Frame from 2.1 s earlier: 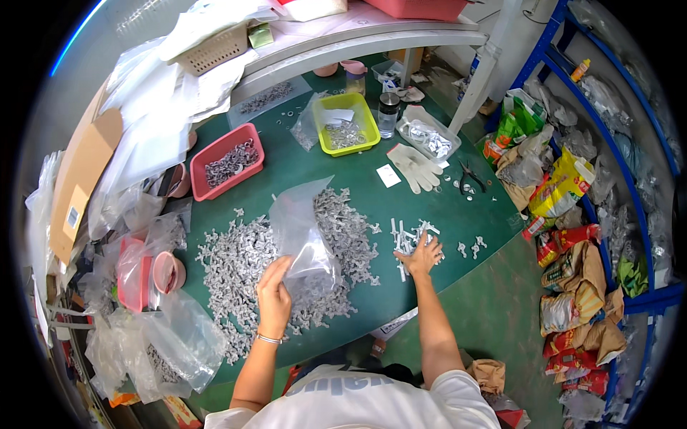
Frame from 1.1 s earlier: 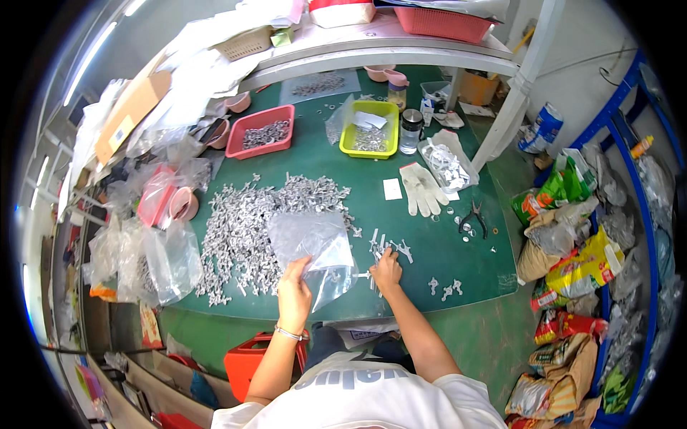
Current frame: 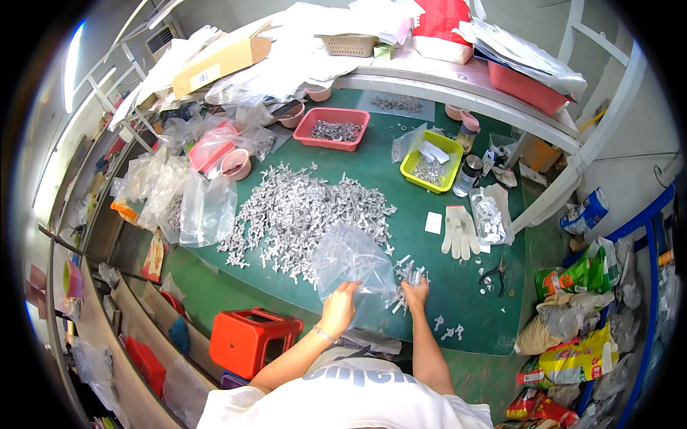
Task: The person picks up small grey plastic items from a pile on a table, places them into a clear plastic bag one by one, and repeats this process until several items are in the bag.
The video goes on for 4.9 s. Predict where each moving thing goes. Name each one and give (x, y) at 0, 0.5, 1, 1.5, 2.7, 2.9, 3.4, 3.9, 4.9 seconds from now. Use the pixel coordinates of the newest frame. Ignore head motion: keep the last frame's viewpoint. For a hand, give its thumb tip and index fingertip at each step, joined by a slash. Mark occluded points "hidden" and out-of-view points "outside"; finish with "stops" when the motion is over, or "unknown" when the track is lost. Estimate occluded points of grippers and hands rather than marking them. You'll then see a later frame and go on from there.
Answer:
small clear plastic bag: (353, 270) (365, 266) (374, 254) (386, 255) (400, 247) (395, 252) (377, 250) (373, 249) (386, 259)
bunch of grey stick-shaped pieces: (410, 279) (423, 280) (420, 303) (421, 310) (400, 255) (398, 255) (383, 260) stops
grey cross-shaped stick: hidden hidden hidden hidden (423, 283) (437, 283) (424, 270) (412, 263) (429, 257)
left hand: (355, 296)/(369, 281) (365, 293)/(377, 279) (383, 278)/(387, 267) (392, 286)/(399, 272) (390, 206)/(400, 199) (382, 213)/(392, 205) (343, 218)/(349, 211) (340, 220)/(347, 213) (358, 235)/(362, 227)
right hand: (412, 280)/(425, 274) (427, 268)/(425, 265) (417, 287)/(409, 279) (416, 301)/(408, 296) (454, 250)/(451, 244) (437, 277)/(448, 273) (423, 276)/(428, 269) (412, 276)/(410, 264) (428, 256)/(432, 249)

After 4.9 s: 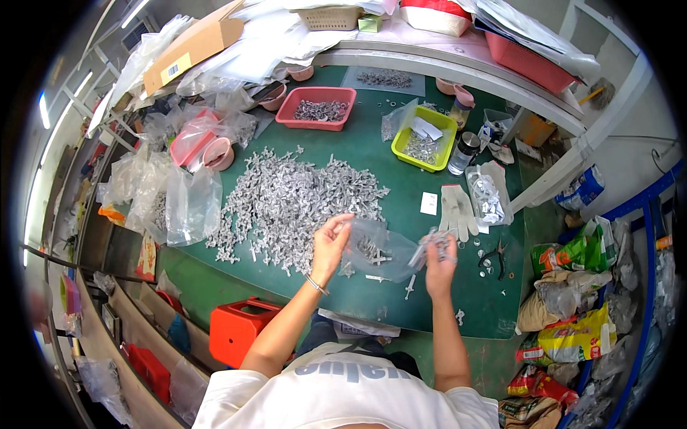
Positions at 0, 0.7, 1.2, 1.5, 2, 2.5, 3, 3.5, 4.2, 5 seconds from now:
small clear plastic bag: (380, 250) (373, 244) (375, 249) (376, 248) (387, 254) (388, 255) (422, 238) (426, 232) (436, 234) (436, 234)
bunch of grey stick-shaped pieces: (372, 251) (367, 247) (371, 253) (374, 254) (376, 257) (377, 256) (424, 246) stops
grey cross-shaped stick: (410, 287) (410, 287) (411, 279) (394, 282) (420, 306) hidden hidden hidden hidden hidden
grey cross-shaped stick: (377, 278) (377, 278) (377, 278) (377, 278) (418, 293) hidden hidden hidden hidden hidden
left hand: (349, 226)/(353, 217) (346, 227)/(351, 219) (346, 228)/(352, 221) (348, 228)/(353, 220) (363, 239)/(368, 232) (376, 234)/(385, 227) (418, 202)/(425, 193) (394, 244)/(390, 225) (284, 325)/(284, 322) (244, 320)/(240, 311)
right hand: (425, 244)/(428, 237) (387, 270)/(391, 256) (404, 286)/(413, 284) (378, 284)/(383, 281) (408, 296)/(411, 299) (397, 271)/(404, 259) (444, 266)/(440, 262) (441, 259)/(452, 243) (305, 309)/(304, 305) (231, 260)/(228, 243)

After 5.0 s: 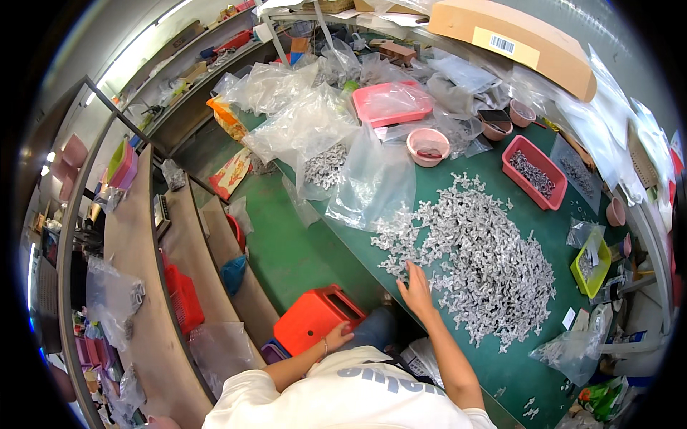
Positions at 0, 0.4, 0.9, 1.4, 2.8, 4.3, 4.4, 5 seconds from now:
large clear plastic bag: (371, 182) (376, 176) (372, 138) (383, 98) (373, 146) stops
grey three-armed part: hidden hidden hidden hidden hidden (404, 273) (396, 274) (385, 283)
left hand: (354, 333)/(349, 318) (348, 220)/(336, 205) (345, 146)/(345, 138) (357, 73)/(357, 65) (404, 177)/(413, 174) (383, 275)/(392, 260) (385, 277)/(395, 263) (378, 279)/(385, 276)
right hand: (402, 282)/(410, 263) (372, 233)/(380, 212) (401, 147)/(401, 147) (414, 87)/(410, 85) (393, 259)/(398, 250) (413, 276)/(414, 273) (405, 279)/(406, 277) (391, 288)/(394, 283)

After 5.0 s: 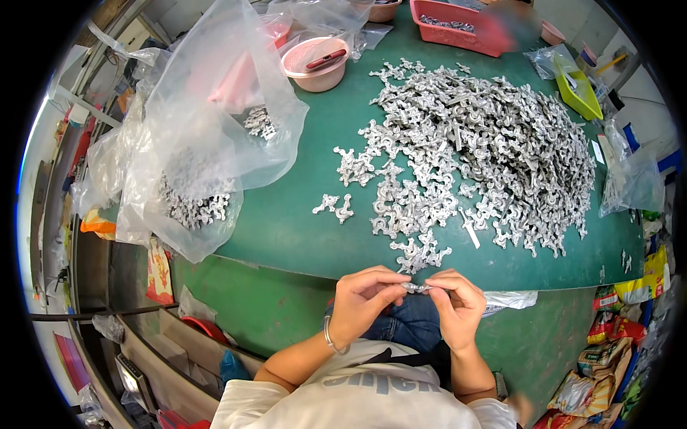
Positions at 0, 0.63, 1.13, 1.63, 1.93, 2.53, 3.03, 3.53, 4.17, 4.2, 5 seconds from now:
grey three-armed part: (415, 287) (413, 295) (414, 302) (406, 303) (405, 307) (417, 312) (454, 322) (460, 322) (468, 321) (468, 318) (453, 300)
left hand: (400, 291)/(406, 277) (389, 284)/(401, 297) (388, 291)/(407, 296) (389, 299)/(409, 284) (387, 299)/(410, 288) (401, 301)/(422, 295) (443, 304)/(460, 305) (452, 305)/(467, 305) (454, 309)/(468, 308) (454, 310)/(465, 312) (442, 297)/(451, 295)
right hand: (430, 287)/(429, 277) (435, 302)/(429, 291) (432, 315)/(430, 303) (422, 319)/(424, 315) (418, 323)/(425, 319) (421, 330)/(429, 329) (441, 338)/(455, 346) (448, 338)/(463, 346) (474, 335)/(481, 330) (478, 333)/(484, 326) (459, 304)/(458, 291)

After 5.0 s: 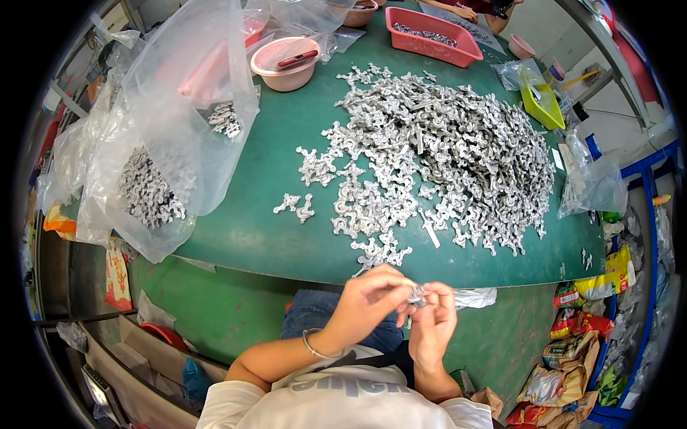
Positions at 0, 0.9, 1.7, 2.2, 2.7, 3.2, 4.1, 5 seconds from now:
grey three-armed part: (418, 296) (412, 272) (435, 312) (436, 316) (437, 322) (439, 330) (435, 335) hidden
grey three-armed part: hidden (371, 259) (405, 301) (408, 309) (407, 304) (407, 308) (406, 311) (407, 304)
left hand: (406, 293)/(415, 292) (370, 292)/(376, 275) (387, 308)/(392, 291) (389, 314)/(394, 294) (390, 297)/(394, 304) (388, 294)/(392, 302) (387, 290)/(395, 301) (386, 289)/(391, 298)
right hand: (423, 300)/(422, 288) (399, 280)/(410, 265) (409, 307)/(418, 292) (411, 310)/(420, 297) (433, 308)/(418, 317) (426, 323)/(415, 315) (417, 337)/(417, 322) (437, 307)/(414, 316)

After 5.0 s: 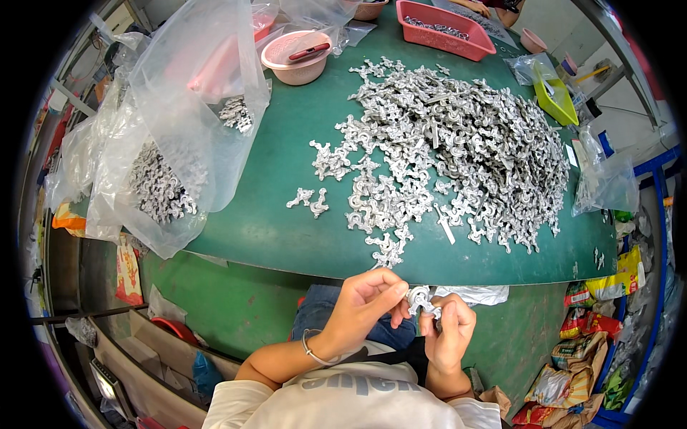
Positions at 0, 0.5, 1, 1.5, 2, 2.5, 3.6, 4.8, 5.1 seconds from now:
grey three-armed part: (422, 301) (422, 307) (420, 319) (429, 305) (437, 293) (453, 309) (458, 310) (420, 279) hidden
grey three-armed part: (388, 254) (388, 254) (388, 254) (385, 254) (403, 280) (419, 297) (425, 302) (256, 224) (251, 225)
left hand: (401, 286)/(406, 296) (404, 290)/(410, 297) (406, 312)/(409, 303) (374, 263)/(377, 250) (386, 282)/(393, 272) (399, 302)/(405, 291) unknown
right hand: (452, 305)/(429, 314) (444, 321)/(429, 320) (422, 311)/(405, 294) (431, 282)/(424, 278) (417, 280)/(413, 269) (436, 295)/(433, 294) (444, 296)/(435, 302) (405, 270)/(407, 255) (405, 258)/(410, 239)

